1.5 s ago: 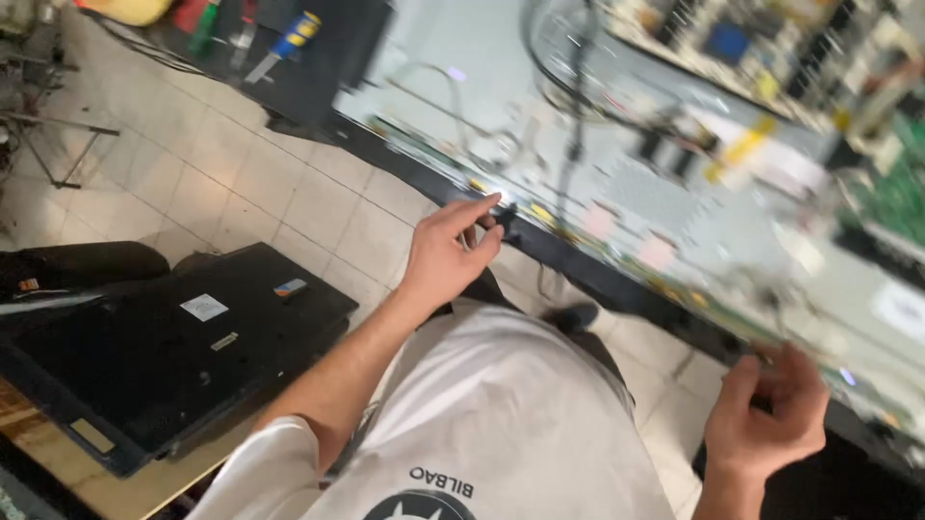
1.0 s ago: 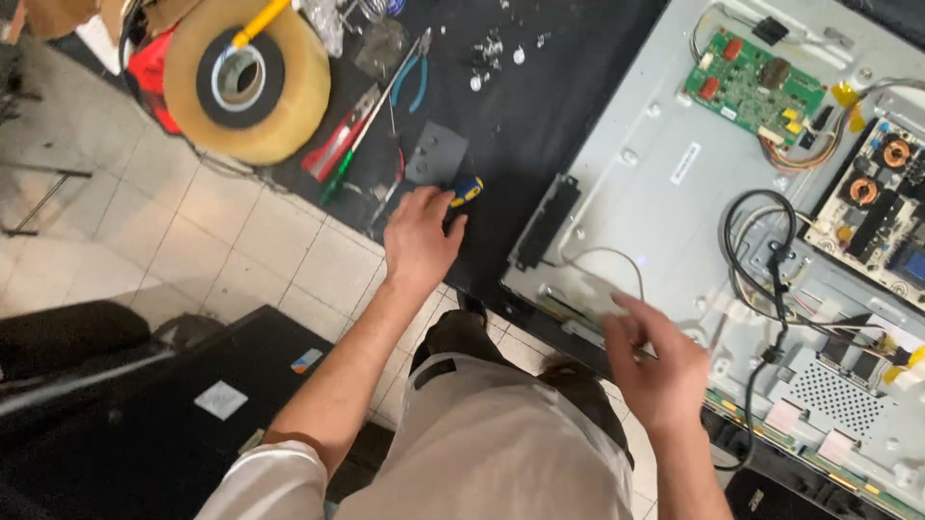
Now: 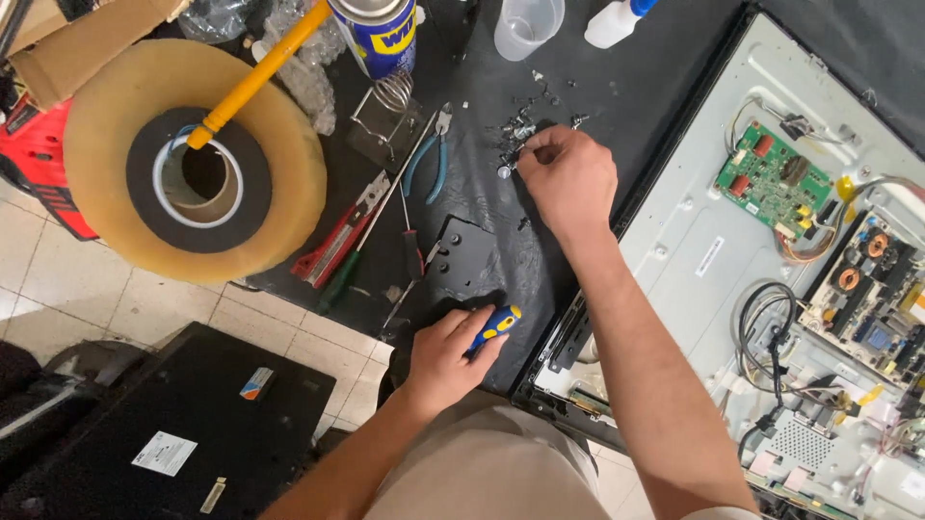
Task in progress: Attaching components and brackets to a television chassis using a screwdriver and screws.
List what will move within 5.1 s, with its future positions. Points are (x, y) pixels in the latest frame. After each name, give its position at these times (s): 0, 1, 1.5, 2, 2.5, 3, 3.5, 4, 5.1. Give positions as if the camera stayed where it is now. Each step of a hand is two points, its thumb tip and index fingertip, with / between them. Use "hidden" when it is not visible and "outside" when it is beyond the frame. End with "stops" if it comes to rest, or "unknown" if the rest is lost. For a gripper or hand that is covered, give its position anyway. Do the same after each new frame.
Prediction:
blue and yellow screwdriver: (491, 328) (495, 321) (500, 323) (500, 323) (499, 323) (502, 332) (500, 403) outside outside
left hand: (501, 337)/(493, 310) (503, 335)/(490, 310) (505, 335)/(491, 308) (507, 339)/(494, 308) (508, 338)/(494, 309) (507, 335)/(492, 312) (479, 346)/(470, 321) outside outside
right hand: (524, 160)/(528, 154) (568, 127)/(543, 129) (650, 115)/(652, 112) (568, 134)/(567, 126) (652, 123)/(659, 123) (591, 133)/(580, 135) (721, 279)/(716, 228) (648, 496)/(635, 503) (653, 486)/(588, 497)

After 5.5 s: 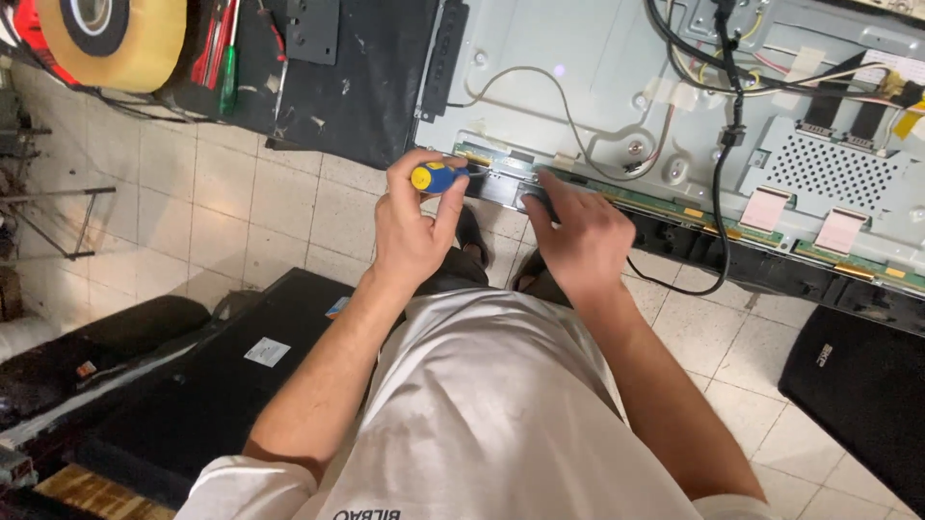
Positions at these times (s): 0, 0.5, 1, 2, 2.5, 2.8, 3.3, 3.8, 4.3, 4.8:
blue and yellow screwdriver: (442, 176) (444, 177) (459, 166) (419, 190) (472, 187) (473, 186) (489, 186) (428, 193) (436, 193) (430, 172)
left hand: (465, 181)/(437, 153) (470, 184)/(441, 154) (481, 178)/(458, 149) (438, 171)/(427, 173) (489, 179)/(480, 176) (491, 178)/(481, 172) (499, 186)/(481, 184) (444, 179)/(437, 190) (455, 182)/(451, 185) (456, 170)/(456, 162)

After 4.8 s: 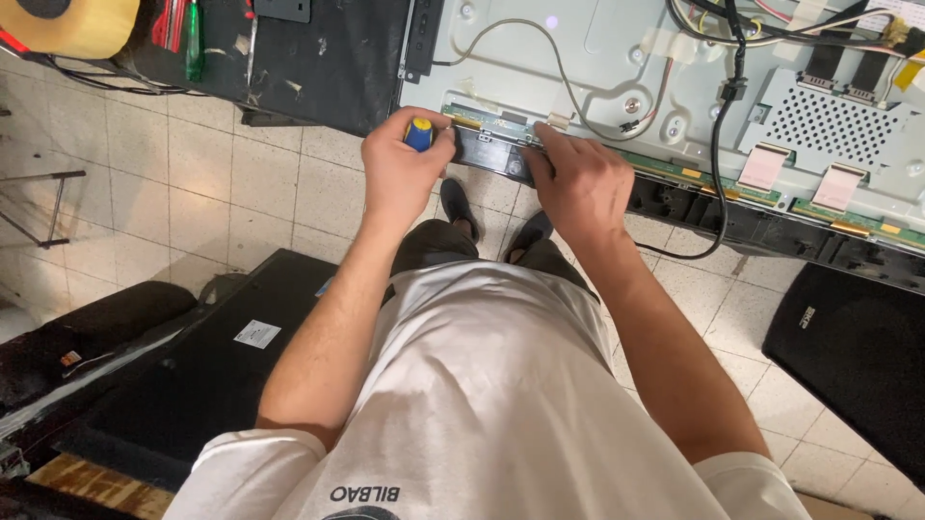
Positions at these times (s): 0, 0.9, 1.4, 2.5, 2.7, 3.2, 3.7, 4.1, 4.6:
blue and yellow screwdriver: (419, 137) (474, 145) (468, 148) (466, 147) (467, 146) (470, 145) (460, 142) (427, 138) (470, 216)
narrow silver metal bracket: (517, 139) (544, 147) (546, 145) (544, 147) (545, 146) (546, 147) (541, 147) stops
left hand: (447, 134)/(446, 125) (492, 142)/(492, 122) (492, 142)/(488, 127) (486, 142)/(484, 125) (487, 140)/(485, 124) (487, 139)/(486, 124) (468, 145)/(482, 119) (444, 133)/(455, 116) (487, 223)/(491, 161)
right hand: (529, 146)/(538, 127) (596, 167)/(598, 160) (597, 164)/(595, 157) (594, 174)/(592, 169) (589, 172)/(591, 166) (578, 170)/(596, 154) (583, 164)/(585, 157) (584, 165)/(587, 158) (493, 208)/(487, 201)

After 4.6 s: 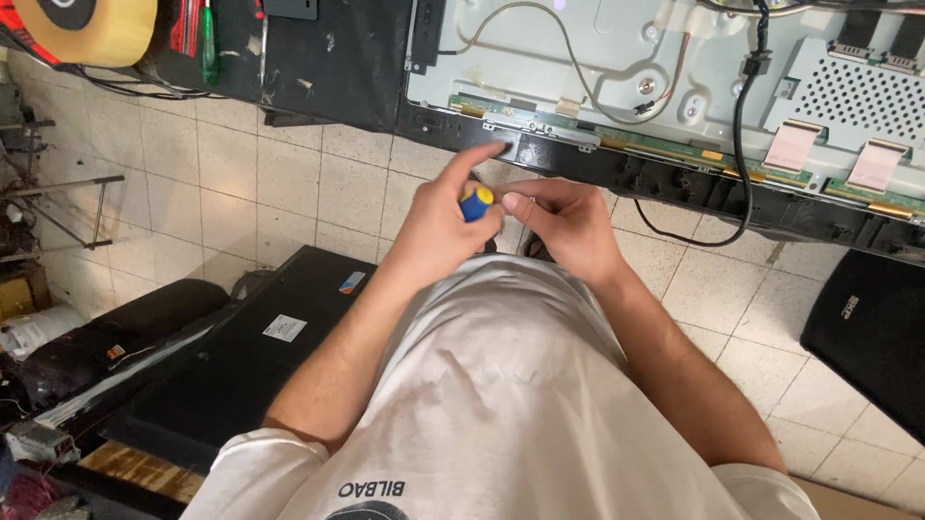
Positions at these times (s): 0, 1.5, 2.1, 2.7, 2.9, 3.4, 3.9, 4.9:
blue and yellow screwdriver: (476, 204) (403, 144) (398, 139) (405, 141) (416, 139) (427, 119) (435, 122) (482, 119)
left hand: (493, 210)/(496, 148) (386, 122)/(375, 110) (379, 122)/(372, 107) (409, 132)/(392, 108) (438, 131)/(404, 112) (459, 118)/(427, 97) (468, 124)/(436, 99) (448, 120)/(486, 121)
right hand: (499, 196)/(493, 188) (510, 184)/(506, 186) (501, 187)/(501, 182) (501, 187)/(503, 182) (505, 181)/(507, 175) (531, 138)/(531, 127) (538, 132)/(530, 135) (479, 123)/(490, 120)

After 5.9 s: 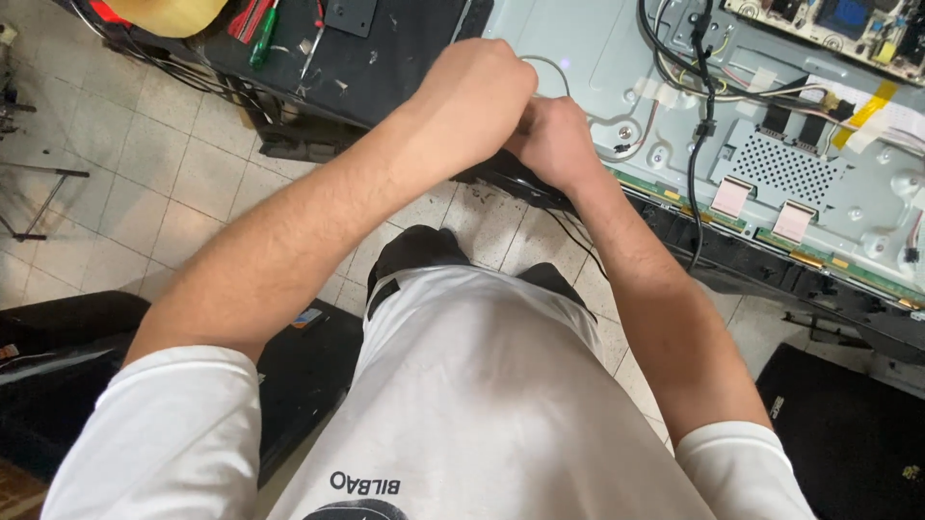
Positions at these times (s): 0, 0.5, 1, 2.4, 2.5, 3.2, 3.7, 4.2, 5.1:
blue and yellow screwdriver: hidden hidden hidden hidden hidden (497, 148) (527, 151) (555, 138) (567, 131)
small screw: hidden hidden hidden hidden hidden hidden hidden (584, 204) (623, 177)
left hand: (483, 104)/(491, 120) (489, 93)/(495, 107) (488, 105)/(494, 114) (482, 96)/(492, 113) (495, 107)/(496, 111) (476, 103)/(490, 108) (504, 121)/(510, 114) (539, 116)/(539, 102) (570, 122)/(560, 108)
right hand: (504, 136)/(534, 138) (503, 136)/(515, 141) (504, 134)/(533, 140) (504, 137)/(540, 133) (519, 123)/(519, 114) (624, 209)/(613, 197) (606, 216)/(605, 193) (595, 214)/(584, 200) (609, 194)/(568, 197)

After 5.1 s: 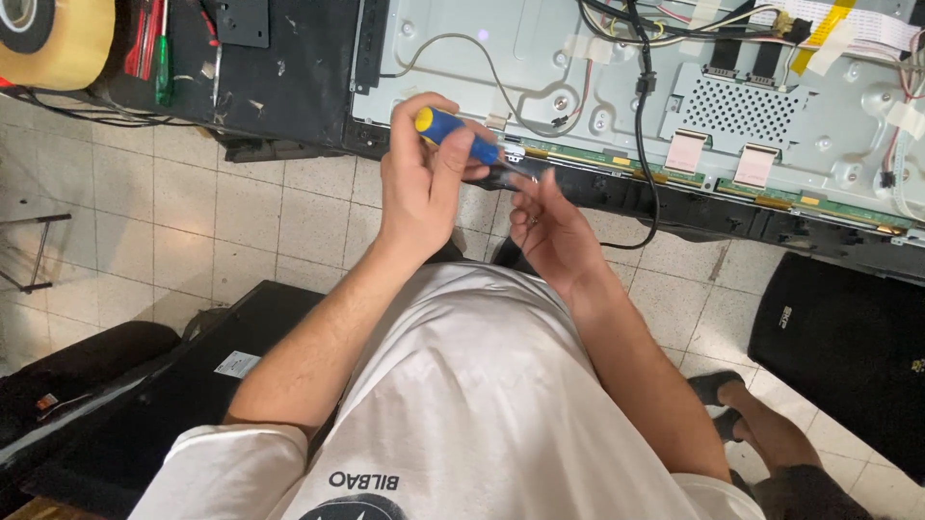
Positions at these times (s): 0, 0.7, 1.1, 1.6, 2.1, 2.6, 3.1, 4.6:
blue and yellow screwdriver: (465, 140) (485, 141) (535, 136) (528, 124) hidden hidden hidden (429, 159)
left hand: (462, 132)/(453, 113) (509, 148)/(488, 120) (538, 154)/(544, 113) (522, 133)/(513, 125) (558, 130)/(494, 132) (504, 130)/(521, 107) (495, 143)/(497, 155) (412, 115)/(426, 135)
right hand: (549, 173)/(510, 181) (577, 195)/(548, 212) (532, 167)/(551, 178) (516, 149)/(558, 172) (509, 152)/(518, 158) (527, 155)/(561, 167) (515, 151)/(525, 149) (636, 276)/(645, 257)

